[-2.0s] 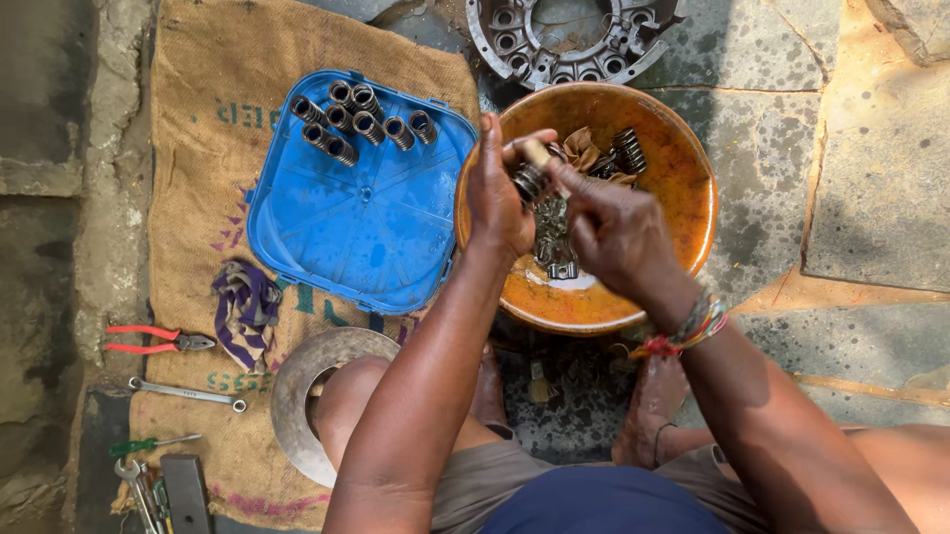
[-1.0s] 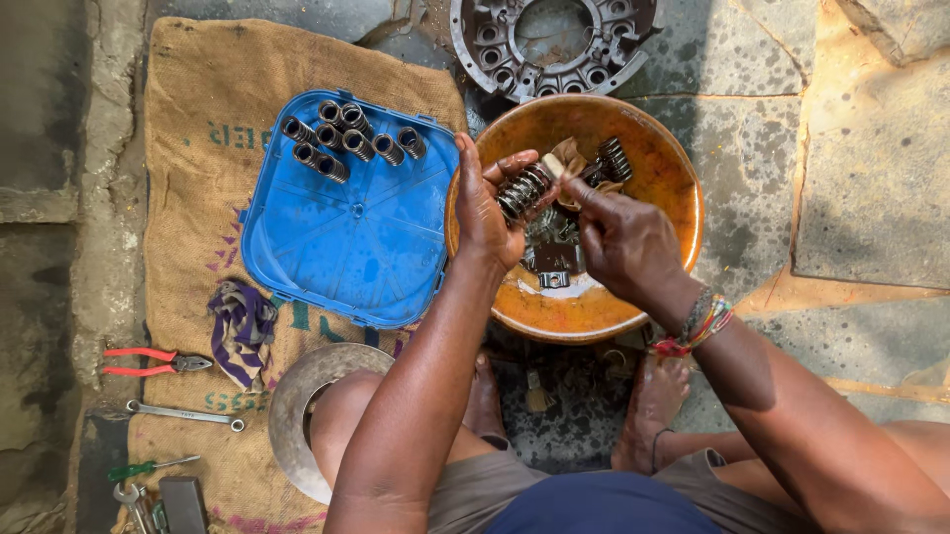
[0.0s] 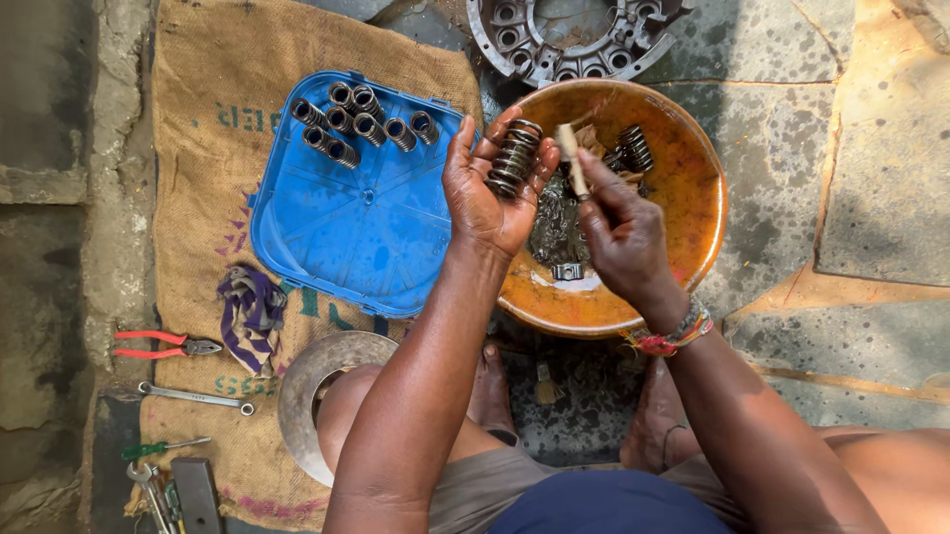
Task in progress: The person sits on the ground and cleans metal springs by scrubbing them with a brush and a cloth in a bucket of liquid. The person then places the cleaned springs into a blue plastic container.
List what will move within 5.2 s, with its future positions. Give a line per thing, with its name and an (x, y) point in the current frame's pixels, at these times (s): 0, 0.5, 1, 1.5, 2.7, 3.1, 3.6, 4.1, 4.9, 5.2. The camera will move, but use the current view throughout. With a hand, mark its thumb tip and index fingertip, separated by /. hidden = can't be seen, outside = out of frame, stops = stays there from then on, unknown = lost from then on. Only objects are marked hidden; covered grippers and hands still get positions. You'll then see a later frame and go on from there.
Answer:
metal coil spring: (514, 159) (510, 172) (519, 173) (538, 161) (528, 165) (524, 164) (540, 175) (568, 201) (593, 186) (596, 169)
pale toothbrush-style brush: (572, 162) (537, 168) (524, 207) (557, 252) (573, 263) stops
brown cloth rag: (600, 154) (600, 154) (600, 154) (600, 154) hidden hidden (598, 217) (490, 298) (556, 260) (656, 239)
left hand: (463, 120)/(510, 110) (446, 140)/(526, 136) (453, 138)/(531, 141) (543, 148)/(539, 132) (536, 170)/(523, 145) (534, 170)/(521, 144) (555, 189)/(538, 158) (581, 222)/(575, 187) (592, 198)/(580, 166) (582, 192)/(579, 146)
right hand: (583, 208)/(581, 155) (566, 221)/(536, 171) (557, 238)/(532, 187) (568, 233)/(569, 215) (555, 228)/(539, 214) (548, 218)/(551, 206) (648, 183)/(630, 180) (590, 155)/(579, 155) (629, 115)/(636, 133) (656, 173)/(655, 163)

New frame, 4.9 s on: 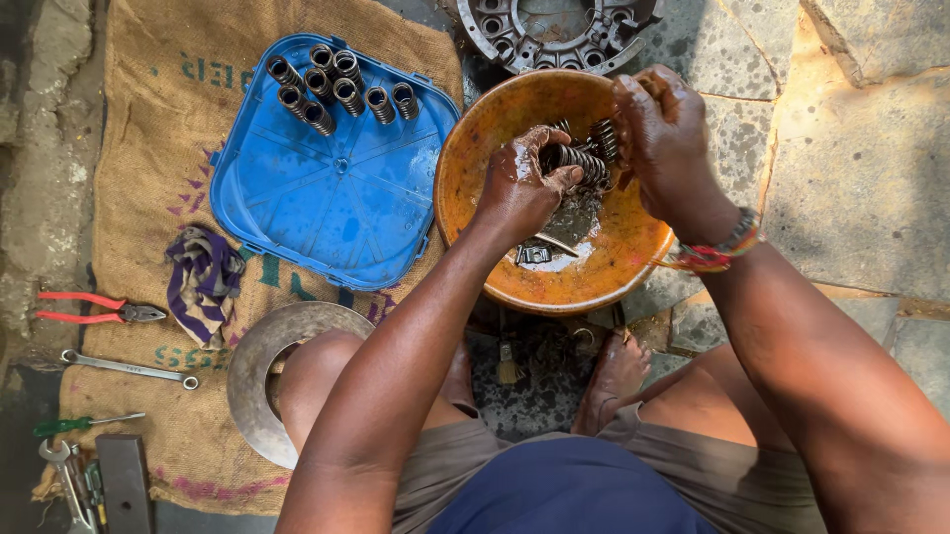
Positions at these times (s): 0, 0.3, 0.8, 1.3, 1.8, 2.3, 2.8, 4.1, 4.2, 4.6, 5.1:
metal coil spring: (577, 163) (582, 146) (574, 137) (586, 137) (600, 148) (605, 157) (589, 180) (530, 114) (540, 113) (558, 117) (562, 123)
brown cloth rag: (629, 126) (662, 138) (678, 130) (652, 140) (667, 143) (648, 163) (639, 176) (629, 158) (629, 159) (621, 161) (598, 209)
left hand: (577, 174)/(566, 144) (569, 167)/(568, 123) (565, 158)/(554, 115) (577, 161)/(565, 121) (591, 161)/(583, 130) (599, 147)/(590, 137) (582, 144)/(568, 185) (510, 87)/(512, 110) (517, 86)/(517, 98) (554, 122)/(542, 97) (571, 127)/(562, 88)
right hand: (619, 93)/(623, 111) (635, 154)/(634, 146) (656, 137)/(671, 123) (650, 130)/(637, 128) (620, 186)/(595, 165) (599, 202)/(578, 173) (599, 210)/(571, 165) (622, 203)/(603, 182) (629, 200)/(608, 171) (625, 179)/(598, 164) (605, 196)/(619, 194)

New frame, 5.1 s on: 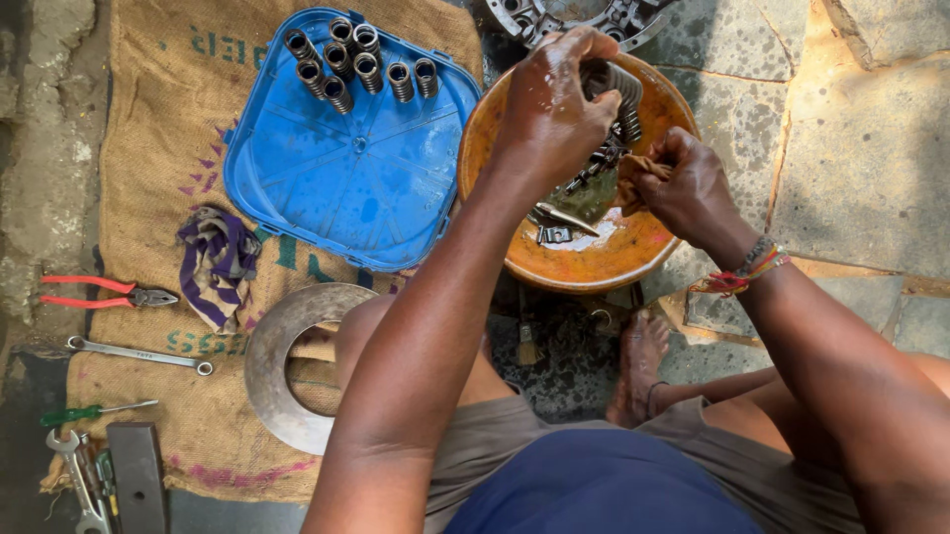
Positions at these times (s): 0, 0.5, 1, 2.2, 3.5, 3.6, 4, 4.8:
metal coil spring: (606, 86) (597, 80) (597, 76) (583, 114) (598, 115) (601, 113) (602, 108) (622, 80)
brown cloth rag: (640, 178) hidden hidden (591, 88) (599, 218) (597, 216) (575, 206) (575, 206)
left hand: (615, 90)/(608, 47) (608, 107)/(599, 59) (598, 120)/(592, 74) (581, 139)/(596, 111) (589, 118)/(581, 86) (591, 117)/(582, 86) (587, 118)/(581, 87) (590, 109)/(587, 69)
right hand: (634, 169)/(649, 167) (558, 177)/(560, 163) (538, 199)/(544, 192) (593, 52)/(592, 68) (605, 215)/(615, 205) (621, 205)/(625, 193) (687, 207)/(691, 158) (697, 238)/(694, 173)

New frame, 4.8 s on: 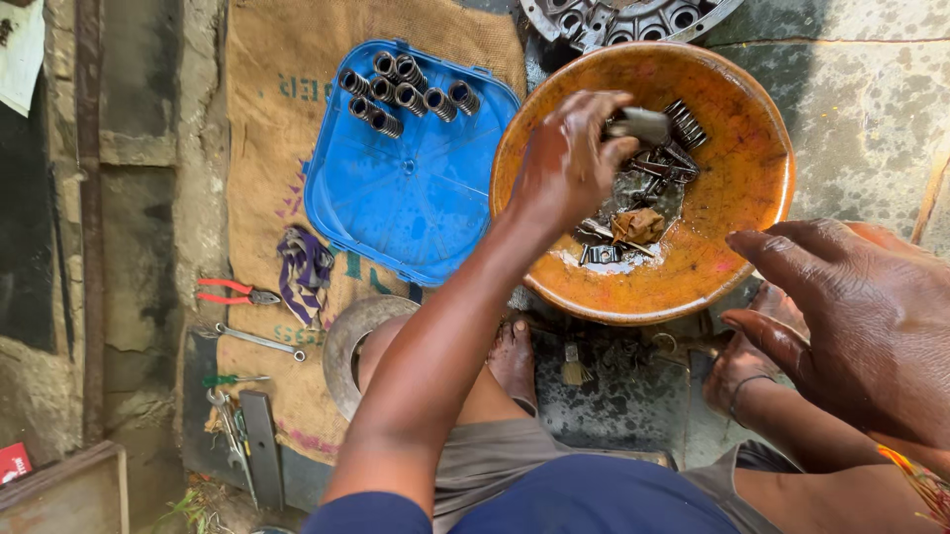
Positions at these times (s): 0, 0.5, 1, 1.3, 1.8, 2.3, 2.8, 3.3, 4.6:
metal coil spring: (638, 126) (598, 101) (426, 41) (428, 61) stops
metal coil spring: (684, 123) (684, 123) (684, 123) (684, 123) (684, 123) (702, 113) (630, 127) (586, 99) (634, 129)
brown cloth rag: (638, 225) (638, 225) (638, 225) (638, 225) (638, 225) (638, 225) (638, 225) (621, 193) (711, 121)
left hand: (628, 137)/(621, 92) (570, 133)/(564, 81) (424, 49)/(409, 27) (430, 71)/(415, 53) (500, 41)/(486, 22) (697, 118)/(684, 109) (608, 126)/(588, 125) (588, 103)/(566, 77) (648, 127)/(634, 100)
right hand: (731, 317)/(741, 231) (731, 358)/(733, 260) (746, 381)/(741, 296) (735, 378)/(731, 298) (745, 388)/(742, 307) (739, 365)/(747, 291) (703, 264)/(694, 235) (633, 199)/(630, 182) (718, 115)/(701, 117)

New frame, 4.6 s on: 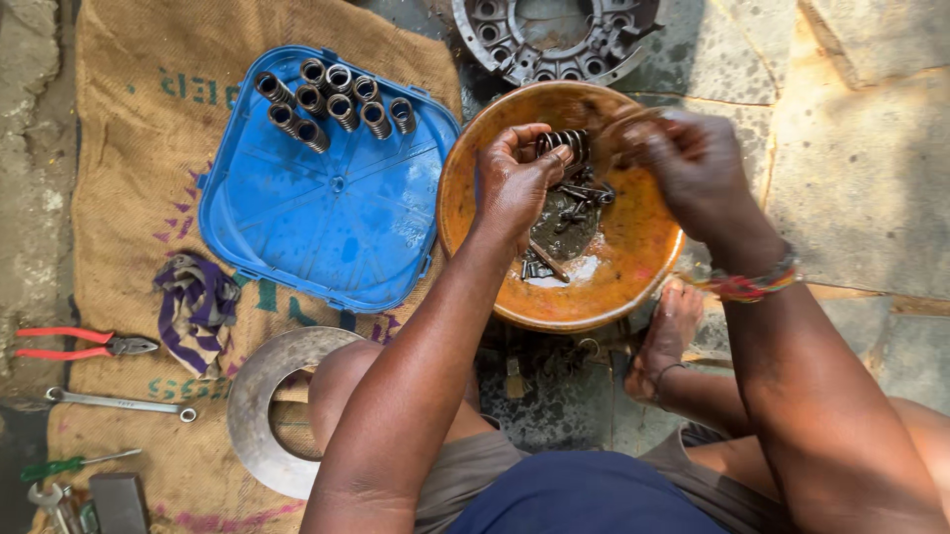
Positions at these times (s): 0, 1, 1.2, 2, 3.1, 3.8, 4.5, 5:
metal coil spring: (561, 147) (592, 182) (616, 192) (603, 189) stops
brown cloth rag: (623, 136) (612, 190) (619, 186) (609, 180) stops
left hand: (566, 149)/(551, 129) (588, 197)/(591, 157) (611, 206)/(606, 166) (611, 197)/(581, 169) (603, 202)/(588, 177) (589, 164)/(576, 194) (598, 160)/(573, 160) (591, 158)/(574, 170)
right hand: (628, 132)/(614, 136) (604, 238)/(579, 173) (579, 221)/(591, 169) (609, 173)/(613, 155) (597, 184)/(611, 165) (602, 180)/(618, 165) (612, 179)/(619, 169) (606, 180)/(616, 173)

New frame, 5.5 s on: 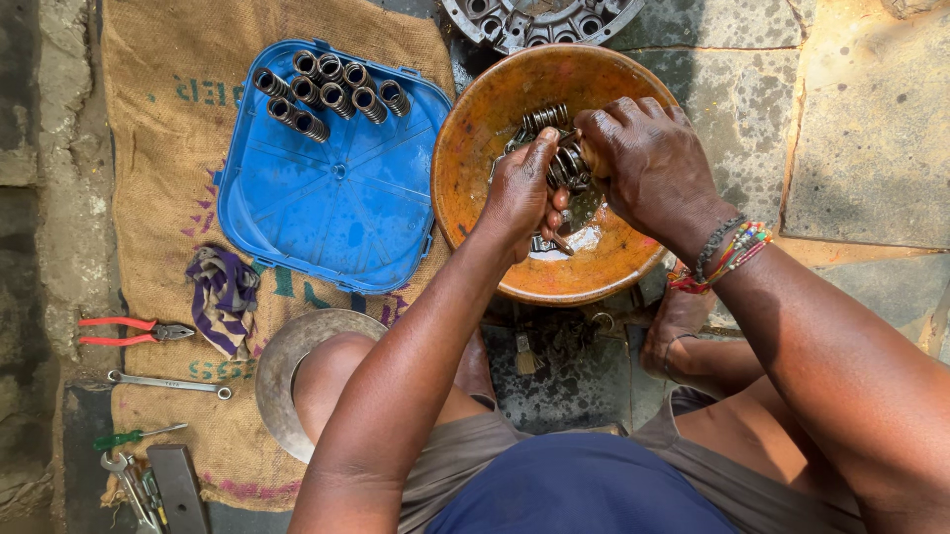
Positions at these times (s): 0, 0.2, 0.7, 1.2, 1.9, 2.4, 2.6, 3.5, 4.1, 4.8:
metal coil spring: (567, 163) (570, 156) (585, 154) (584, 133) (585, 151) (586, 144) (583, 150) (589, 171) (591, 170) (565, 136)
brown cloth rag: (592, 154) (605, 155) (692, 75) (655, 111) (634, 159) (640, 150) (638, 152) (624, 146) (624, 142) (671, 109)
left hand: (554, 138)/(565, 161) (558, 136)/(554, 147) (573, 157)/(570, 144) (567, 153)/(564, 123) (561, 137)/(565, 143) (580, 140)/(577, 133) (558, 126)/(565, 146) (606, 182)/(591, 159) (606, 184)/(590, 155) (569, 152)/(556, 116)
right hand: (598, 167)/(584, 119) (593, 169)/(577, 128) (659, 84)/(654, 77) (641, 103)/(643, 102) (599, 173)/(595, 188) (606, 156)/(588, 152) (606, 185)/(593, 160) (615, 130)/(600, 150) (619, 126)/(606, 141) (687, 63)/(676, 71)

